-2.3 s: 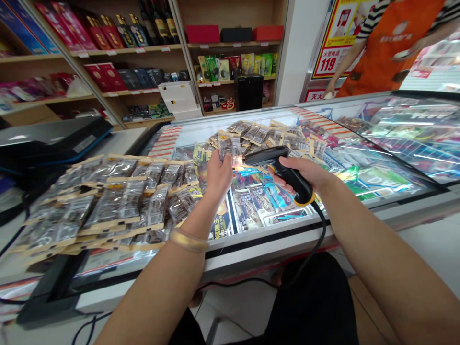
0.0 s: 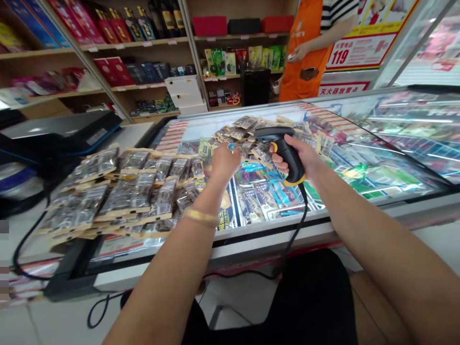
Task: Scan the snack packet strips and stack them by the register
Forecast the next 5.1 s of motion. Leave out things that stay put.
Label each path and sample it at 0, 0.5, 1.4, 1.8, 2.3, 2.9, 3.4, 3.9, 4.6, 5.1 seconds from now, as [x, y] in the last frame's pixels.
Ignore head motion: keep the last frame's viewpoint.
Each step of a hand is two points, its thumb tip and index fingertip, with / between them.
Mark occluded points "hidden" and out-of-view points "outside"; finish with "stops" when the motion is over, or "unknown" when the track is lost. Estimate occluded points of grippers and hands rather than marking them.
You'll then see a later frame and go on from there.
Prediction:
black and yellow barcode scanner: [287, 149] [285, 149] [280, 160] [281, 156] [236, 155] [219, 165] [235, 157] [294, 146] [311, 149] [311, 150]
brown snack packet strip: [236, 149] [245, 154] [228, 144] [226, 147] [95, 152] [90, 201] [95, 195] stops
brown snack packet strip: hidden hidden hidden hidden hidden hidden hidden hidden [267, 147] [256, 138]
left hand: [235, 149]/[229, 147] [239, 158]/[235, 155] [232, 152]/[230, 148] [229, 152]/[229, 150] [92, 160]/[83, 135] [88, 209]/[90, 190] [76, 194]/[76, 178] [235, 149]/[234, 141] [260, 159]/[257, 152] [251, 147]/[248, 147]
right hand: [281, 135]/[274, 149] [279, 134]/[272, 149] [272, 148]/[269, 162] [276, 144]/[270, 158] [229, 143]/[228, 157] [209, 153]/[208, 168] [228, 144]/[226, 159] [294, 134]/[282, 148] [310, 135]/[300, 148] [312, 139]/[297, 151]

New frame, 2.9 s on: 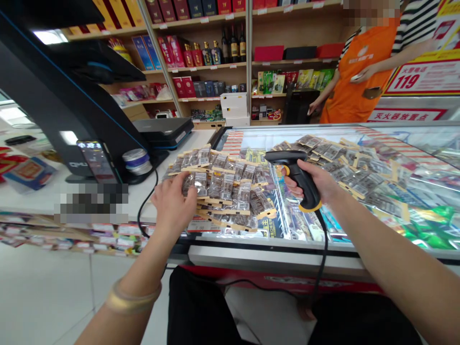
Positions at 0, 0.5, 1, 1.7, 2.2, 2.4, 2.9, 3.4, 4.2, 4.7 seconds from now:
black and yellow barcode scanner: [299, 173] [316, 169] [380, 168] [398, 174] [400, 175] [392, 180] [387, 182] [384, 178] [277, 173] [336, 163]
brown snack packet strip: hidden hidden hidden [328, 165] [323, 155] [317, 153] [317, 152] [308, 148] [218, 165] [221, 158]
left hand: [192, 188]/[190, 174] [194, 175]/[190, 164] [306, 161]/[303, 154] [323, 175]/[318, 167] [320, 162]/[317, 161] [315, 162]/[311, 158] [312, 162]/[312, 158] [302, 155]/[300, 143] [228, 170]/[221, 158] [284, 158]/[277, 146]
right hand: [295, 162]/[285, 174] [314, 157]/[304, 169] [383, 157]/[361, 168] [400, 160]/[381, 171] [406, 164]/[378, 173] [395, 168]/[371, 179] [389, 171]/[369, 182] [384, 167]/[365, 178] [272, 160]/[266, 172] [334, 148]/[323, 162]

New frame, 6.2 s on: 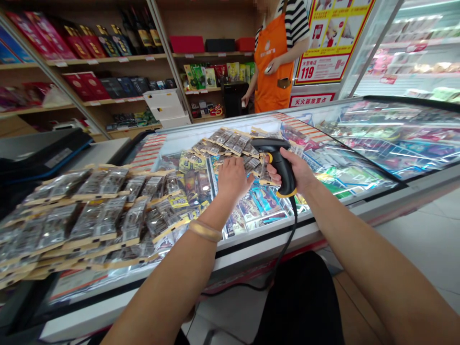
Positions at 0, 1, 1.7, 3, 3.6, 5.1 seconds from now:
black and yellow barcode scanner: [279, 160] [279, 162] [250, 172] [249, 177] [195, 170] [248, 156]
brown snack packet strip: [248, 166] [247, 167] [200, 163] hidden [98, 161] [70, 183]
left hand: [251, 174]/[243, 167] [246, 173]/[239, 171] [196, 167]/[199, 165] unknown
right hand: [276, 147]/[270, 160] [277, 147]/[269, 162] [241, 161]/[240, 173] [238, 166]/[240, 179] [183, 157]/[182, 172] [245, 144]/[240, 155]

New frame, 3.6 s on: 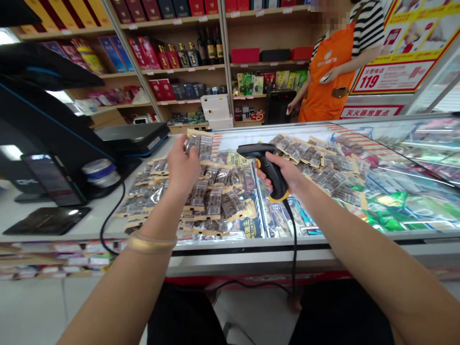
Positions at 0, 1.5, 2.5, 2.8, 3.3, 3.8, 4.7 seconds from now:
black and yellow barcode scanner: [269, 166] [314, 160] [313, 160] [314, 162] [316, 160] [308, 171] [284, 167]
brown snack packet strip: [199, 147] [183, 160] [183, 160] [183, 160] [183, 160] [183, 160] hidden
brown snack packet strip: hidden [280, 167] [279, 165] [280, 169] [279, 162] [262, 151] [203, 151]
left hand: [194, 148]/[190, 135] [278, 174]/[277, 163] [275, 161]/[271, 167] [281, 170]/[272, 165] [274, 162]/[268, 162] [260, 159]/[253, 155] [198, 163]/[195, 152]
right hand: [261, 153]/[257, 166] [313, 149]/[305, 159] [312, 149]/[303, 159] [311, 150]/[303, 160] [315, 148]/[305, 159] [303, 160]/[296, 172] [282, 157]/[275, 169]

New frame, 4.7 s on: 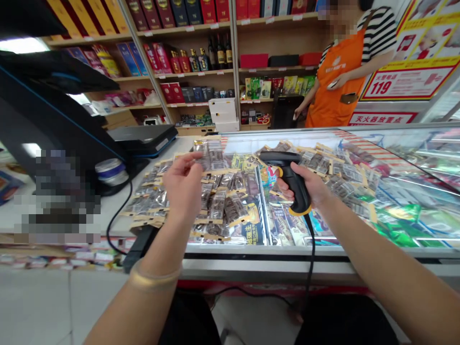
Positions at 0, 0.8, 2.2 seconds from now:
black and yellow barcode scanner: [289, 174] [240, 187] [326, 180]
brown snack packet strip: [209, 155] [169, 193] [178, 185]
left hand: [203, 167]/[201, 156] [156, 200]/[163, 193] [283, 187]/[274, 182]
right hand: [288, 164]/[280, 176] [232, 176]/[231, 189] [321, 166]/[313, 177]

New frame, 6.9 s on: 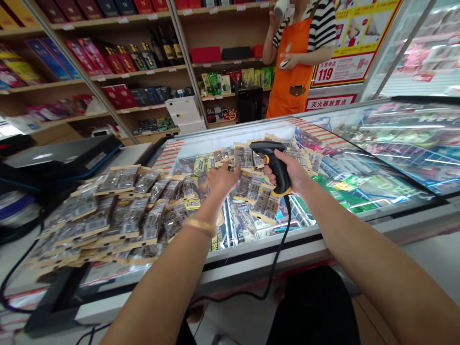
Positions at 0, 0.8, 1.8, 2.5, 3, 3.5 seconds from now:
black and yellow barcode scanner: [276, 162] [272, 167] [264, 183] [205, 185] [195, 190] [246, 177]
brown snack packet strip: [225, 160] [210, 173] [217, 169] [111, 169] [117, 184] hidden
left hand: [237, 166]/[226, 163] [206, 165]/[204, 160] [206, 164]/[205, 160] [98, 160]/[95, 152] [95, 188]/[95, 177] unknown
right hand: [272, 150]/[267, 161] [267, 156]/[261, 167] [252, 173]/[254, 185] [192, 170]/[194, 186] [183, 179]/[186, 192] [237, 164]/[234, 178]

